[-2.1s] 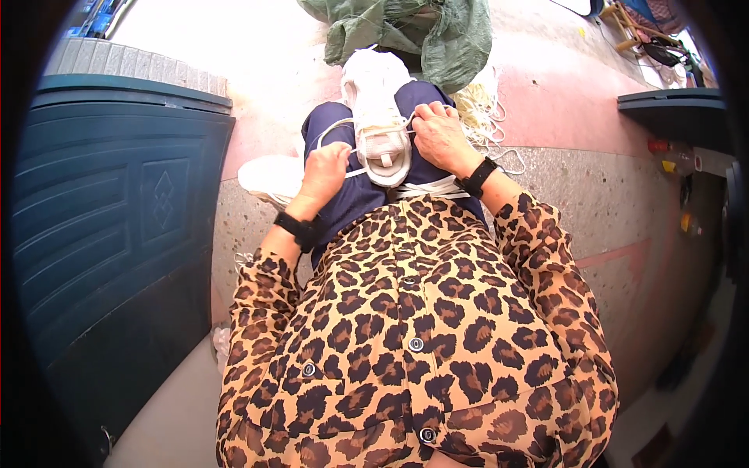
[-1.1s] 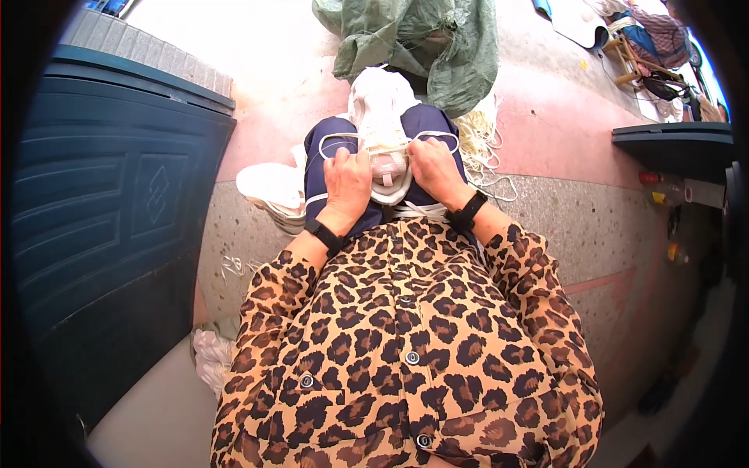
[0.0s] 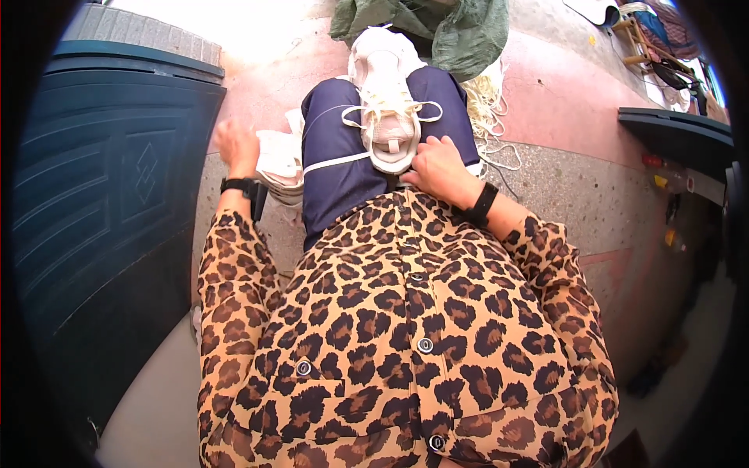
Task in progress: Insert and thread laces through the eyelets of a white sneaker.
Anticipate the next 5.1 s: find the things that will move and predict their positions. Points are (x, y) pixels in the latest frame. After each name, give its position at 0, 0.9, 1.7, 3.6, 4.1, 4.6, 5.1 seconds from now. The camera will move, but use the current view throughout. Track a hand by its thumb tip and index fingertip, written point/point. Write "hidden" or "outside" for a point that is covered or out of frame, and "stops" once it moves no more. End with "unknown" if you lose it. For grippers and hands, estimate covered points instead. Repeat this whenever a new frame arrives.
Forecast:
white sneaker upper: (279, 158) (287, 96) (394, 90) (394, 94) (392, 94) (399, 99) (400, 98)
stack of white sneaker uppers: (280, 170) (235, 113) (277, 148) stops
white shoelace: hidden hidden hidden (448, 110) (457, 120) (440, 130) (399, 90)
left hand: (256, 124)/(243, 118) (239, 92)/(218, 66) (345, 155)/(340, 125) (381, 162)/(392, 151) (373, 126)/(359, 123) (389, 95)/(381, 91) (395, 92)/(385, 90)
right hand: (412, 174)/(426, 171) (300, 165)/(306, 136) (437, 100)/(431, 105) (442, 117)/(440, 116) (409, 126)/(417, 117) (413, 78)/(408, 80) (409, 87)/(412, 88)

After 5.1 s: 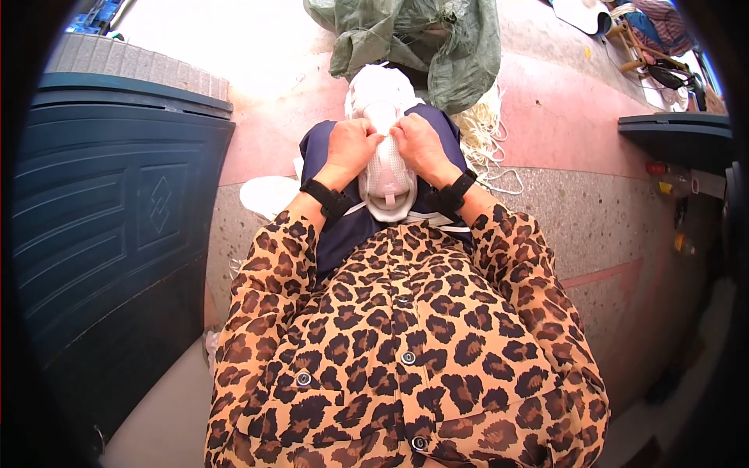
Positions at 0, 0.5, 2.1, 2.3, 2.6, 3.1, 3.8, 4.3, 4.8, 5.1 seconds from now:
left hand: (381, 137)/(372, 135) (382, 138)/(372, 137) (68, 267)/(69, 266) (71, 222)/(73, 213) (321, 148)/(323, 150) (360, 139)/(356, 142) (371, 148)/(361, 141) (363, 155)/(362, 147) (362, 153)/(367, 141) (365, 155)/(365, 149)
right hand: (394, 132)/(398, 132) (393, 133)/(399, 133) (537, 137)/(527, 123) (665, 142)/(663, 139) (633, 115)/(622, 95) (418, 144)/(416, 145) (404, 136)/(410, 135) (412, 149)/(411, 145) (409, 155)/(403, 148) (385, 159)/(383, 155)

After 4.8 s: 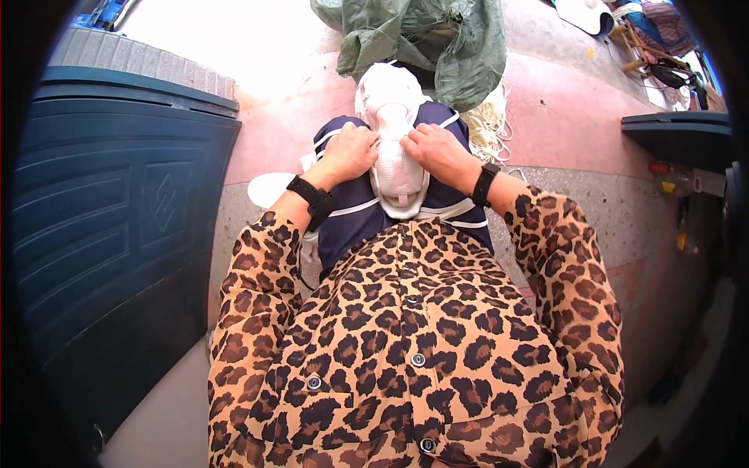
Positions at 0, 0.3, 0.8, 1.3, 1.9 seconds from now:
white shoelace: (392, 138) (384, 136) (384, 138) (389, 138) (412, 120)
left hand: (370, 149)/(375, 138) (373, 151)/(374, 145) (371, 149)/(372, 142) (378, 150)/(380, 145) (408, 128)/(406, 133)
right hand: (417, 151)/(411, 144) (394, 154)/(393, 150) (396, 148)/(396, 146) (399, 161)/(396, 154) (420, 121)/(413, 120)

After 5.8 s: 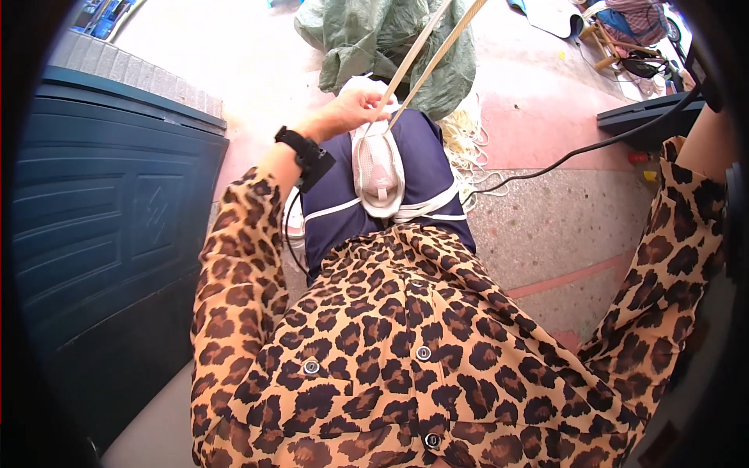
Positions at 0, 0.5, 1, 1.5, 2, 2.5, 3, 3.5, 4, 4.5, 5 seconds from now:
white shoelace: (392, 111) (384, 130) (400, 105) outside outside (404, 11) (385, 131) (408, 110) (371, 137) (378, 144) (381, 143)
left hand: (392, 115)/(394, 112) (107, 155)/(109, 157) outside outside outside (357, 41)/(363, 27) (331, 110)/(343, 127) (124, 184)/(127, 170) (169, 145)/(172, 137) (348, 155)/(347, 152) (354, 154)/(356, 151)

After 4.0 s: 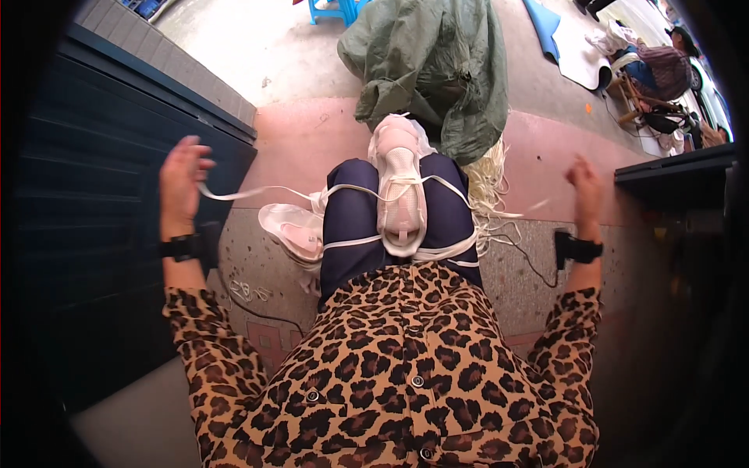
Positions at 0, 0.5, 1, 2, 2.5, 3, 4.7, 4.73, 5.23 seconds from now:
left hand: (198, 149)/(201, 140) (372, 190)/(371, 187) (378, 191)/(380, 188) (384, 198)/(382, 193) (377, 191)/(375, 189) (377, 190)/(378, 189) (378, 196)/(379, 192) (379, 195)/(379, 191) (381, 200)/(378, 199)
right hand: (579, 168)/(574, 160) (432, 192)/(433, 193) (426, 192)/(425, 187) (422, 194)/(427, 196) (421, 194)/(427, 191) (423, 196)/(425, 193) (396, 200)/(396, 200) (398, 199)/(397, 198) (388, 200)/(390, 198)

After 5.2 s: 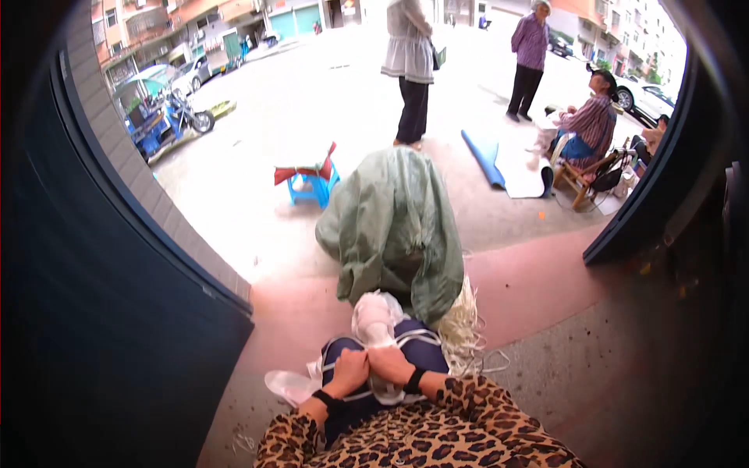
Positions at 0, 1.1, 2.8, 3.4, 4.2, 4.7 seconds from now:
white shoelace: (374, 347) (395, 334) (390, 342) (382, 353) stops
left hand: (367, 360)/(365, 360) (363, 343)/(362, 344) (353, 338)/(360, 346) (330, 355)/(338, 358) (358, 362)/(358, 362) (367, 358)/(360, 360)

